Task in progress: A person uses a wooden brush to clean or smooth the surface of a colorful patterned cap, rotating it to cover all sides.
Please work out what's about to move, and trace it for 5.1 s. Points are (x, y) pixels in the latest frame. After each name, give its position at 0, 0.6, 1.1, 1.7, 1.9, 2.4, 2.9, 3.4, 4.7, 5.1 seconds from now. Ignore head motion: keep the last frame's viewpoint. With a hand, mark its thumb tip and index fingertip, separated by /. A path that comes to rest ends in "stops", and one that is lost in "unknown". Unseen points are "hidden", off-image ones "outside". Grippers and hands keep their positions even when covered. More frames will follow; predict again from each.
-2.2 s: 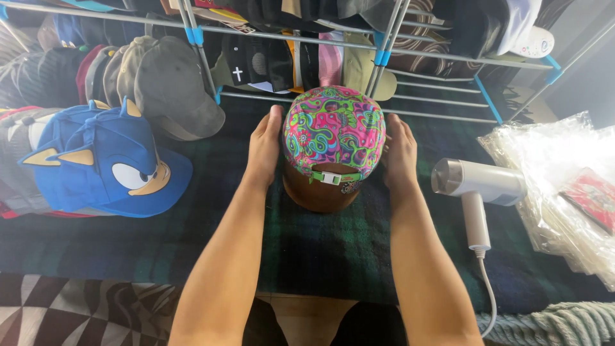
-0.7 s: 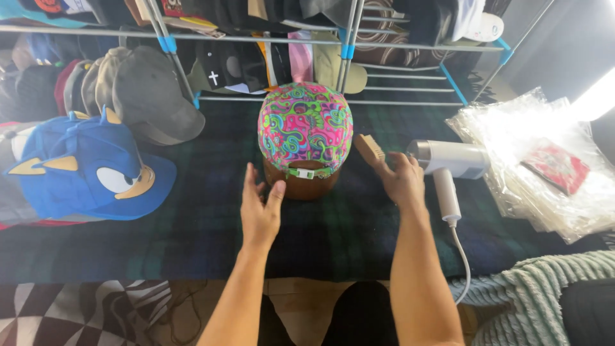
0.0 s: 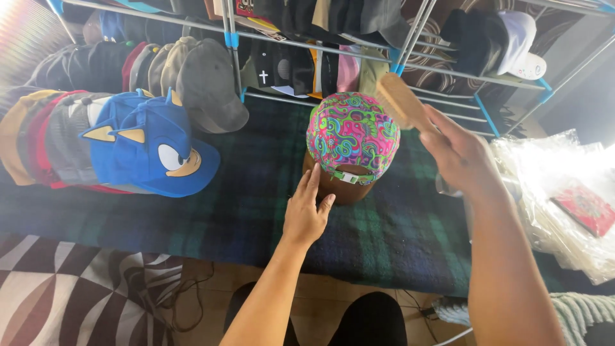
wooden brush: (407, 108) (355, 143) (335, 160) (370, 88) (292, 176) (270, 154) (302, 150) (308, 130) (319, 118) (292, 159)
left hand: (333, 196)/(316, 164) (329, 196)/(318, 164) (293, 190)/(286, 170) (275, 183)/(280, 173) (263, 185)/(275, 177) (269, 158)/(266, 146) (303, 167)/(294, 152) (301, 135)/(299, 124) (311, 133)/(305, 113) (297, 170)/(286, 164)
right hand: (428, 135)/(430, 111) (378, 172)/(373, 159) (361, 185)/(351, 172) (379, 100)/(373, 99) (319, 195)/(309, 178) (363, 183)/(362, 192) (400, 146)/(382, 137) (401, 148)/(383, 138) (399, 147)/(392, 131) (410, 169)/(395, 179)

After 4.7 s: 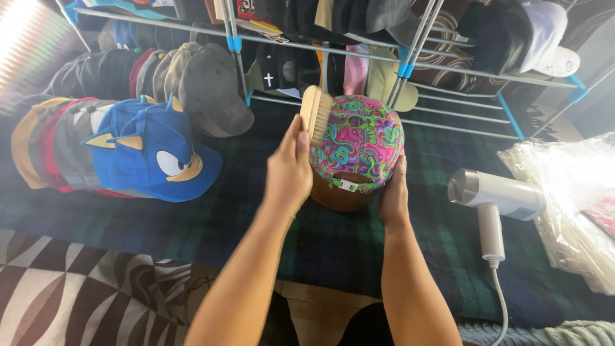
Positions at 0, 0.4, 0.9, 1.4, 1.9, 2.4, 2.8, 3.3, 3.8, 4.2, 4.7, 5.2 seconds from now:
wooden brush: (312, 123) (284, 166) (374, 124) (420, 155) (420, 170) (391, 185) (412, 183) (418, 125) (393, 104) (419, 120) (399, 182) (386, 181)
left hand: (304, 139)/(299, 118) (288, 177)/(279, 171) (335, 189)/(309, 161) (334, 192)/(310, 163) (332, 197)/(313, 165) (331, 199)/(313, 165) (330, 199)/(319, 166) (328, 199)/(320, 166) stops
right hand: (401, 152)/(396, 135) (411, 176)/(396, 186) (378, 167)/(385, 149) (427, 164)/(425, 162) (411, 201)/(422, 186) (378, 210)/(403, 195) (399, 198)/(417, 195) (425, 155)/(430, 143) (411, 120)/(415, 112) (429, 155)/(426, 152) (395, 196)/(402, 187) (376, 216)/(393, 196)

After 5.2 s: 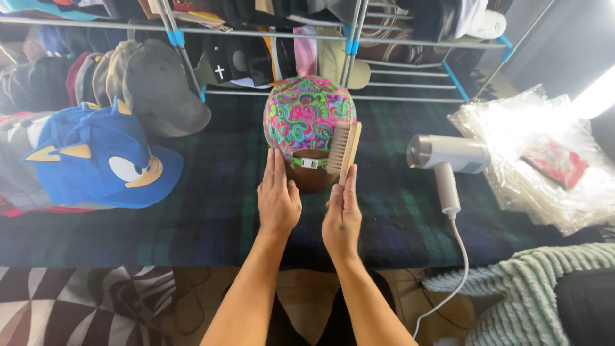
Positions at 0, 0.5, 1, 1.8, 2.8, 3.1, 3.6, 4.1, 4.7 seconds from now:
wooden brush: (345, 156) (365, 140) (361, 89) (365, 157) (305, 148) (314, 144) (296, 179) (396, 159) (333, 167)
left hand: (290, 182)/(279, 151) (290, 183)/(280, 151) (290, 182)/(280, 151) (291, 185)/(280, 154) (286, 182)/(279, 152) (280, 180)/(279, 153) (259, 178)/(254, 160) (288, 178)/(280, 149) (284, 180)/(279, 150)
right hand: (340, 189)/(354, 168) (367, 160)/(371, 146) (374, 113)/(375, 101) (361, 180)/(370, 163) (324, 173)/(318, 166) (336, 171)/(329, 163) (317, 198)/(313, 187) (406, 180)/(411, 161) (358, 180)/(354, 166)

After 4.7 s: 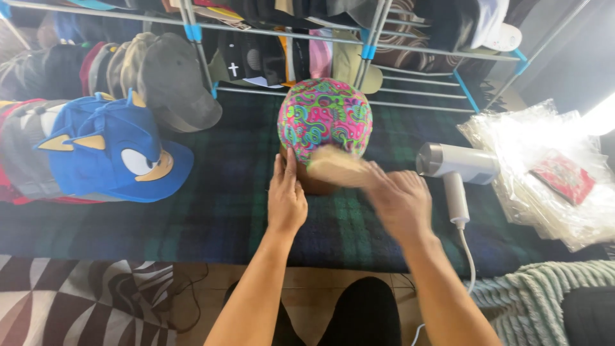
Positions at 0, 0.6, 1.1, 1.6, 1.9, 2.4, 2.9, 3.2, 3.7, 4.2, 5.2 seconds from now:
wooden brush: (346, 170) (381, 118) (415, 136) (290, 122) (353, 99) (302, 150) (270, 159) (268, 149) (294, 80) (270, 155) (293, 131)
left hand: (294, 181)/(291, 151) (294, 183)/(294, 152) (290, 180)/(291, 156) (294, 150)/(294, 159) (341, 120)/(334, 106) (307, 173)/(296, 159) (274, 174)/(262, 166) (263, 159)/(258, 153) (278, 94)/(283, 100) (264, 165)/(262, 161) (307, 154)/(296, 156)
right hand: (370, 185)/(367, 171) (394, 134)/(393, 129) (408, 152)/(410, 148) (375, 160)/(369, 147) (374, 126)/(371, 123) (371, 131)/(369, 128) (369, 129)/(366, 128) (365, 122)/(363, 119) (362, 114)/(357, 117) (361, 119)/(361, 112) (347, 176)/(354, 149)

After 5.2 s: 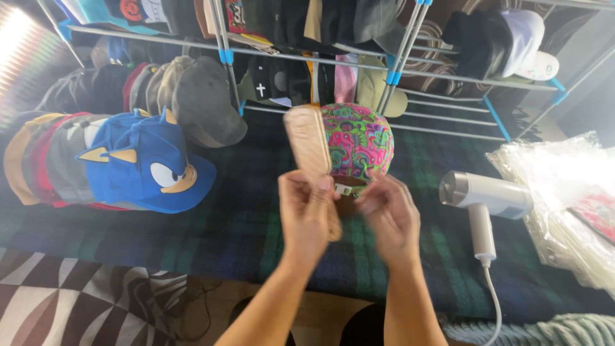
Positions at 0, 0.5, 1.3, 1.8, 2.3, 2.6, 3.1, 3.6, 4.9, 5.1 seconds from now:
wooden brush: (312, 156) (435, 189) (353, 132) (390, 104) (397, 101) (411, 171) (380, 167) (412, 175) (399, 189) (391, 170)
left hand: (325, 179)/(314, 181) (333, 181)/(333, 169) (331, 185)/(335, 184) (329, 190)/(328, 182) (328, 189)/(324, 181) (327, 188)/(325, 180) (322, 189)/(316, 173) (320, 187)/(315, 167) stops
right hand: (365, 203)/(373, 176) (424, 234)/(431, 211) (378, 151)/(374, 137) (414, 110)/(409, 105) (414, 125)/(418, 112) (412, 192)/(418, 176) (384, 202)/(389, 185) (407, 207)/(417, 189) (395, 213)/(408, 194) (388, 205)/(402, 183)

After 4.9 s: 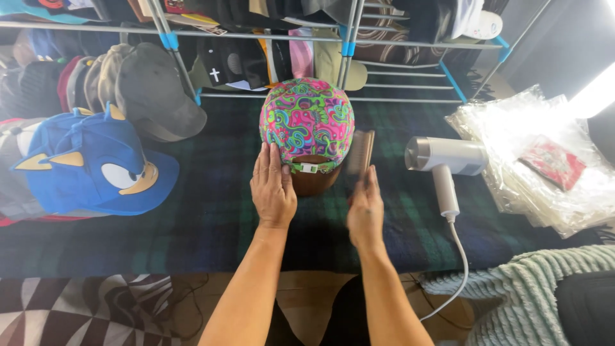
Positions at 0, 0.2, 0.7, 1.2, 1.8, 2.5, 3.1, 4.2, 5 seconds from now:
wooden brush: (362, 159) (352, 141) (367, 116) (398, 137) (350, 107) (260, 170) (266, 126) (238, 152) (366, 117)
left hand: (286, 167)/(276, 146) (285, 166)/(275, 145) (285, 165)/(276, 144) (283, 169)/(279, 154) (336, 133)/(323, 113) (260, 183)/(253, 174) (256, 144)/(250, 122) (240, 160)/(236, 162) (295, 164)/(273, 139)
right hand: (361, 182)/(372, 162) (353, 176)/(365, 152) (375, 131)/(375, 119) (397, 170)/(408, 157) (370, 120)/(365, 114) (354, 123)/(358, 120) (353, 123)/(357, 117) (309, 176)/(321, 162) (381, 131)/(372, 120)

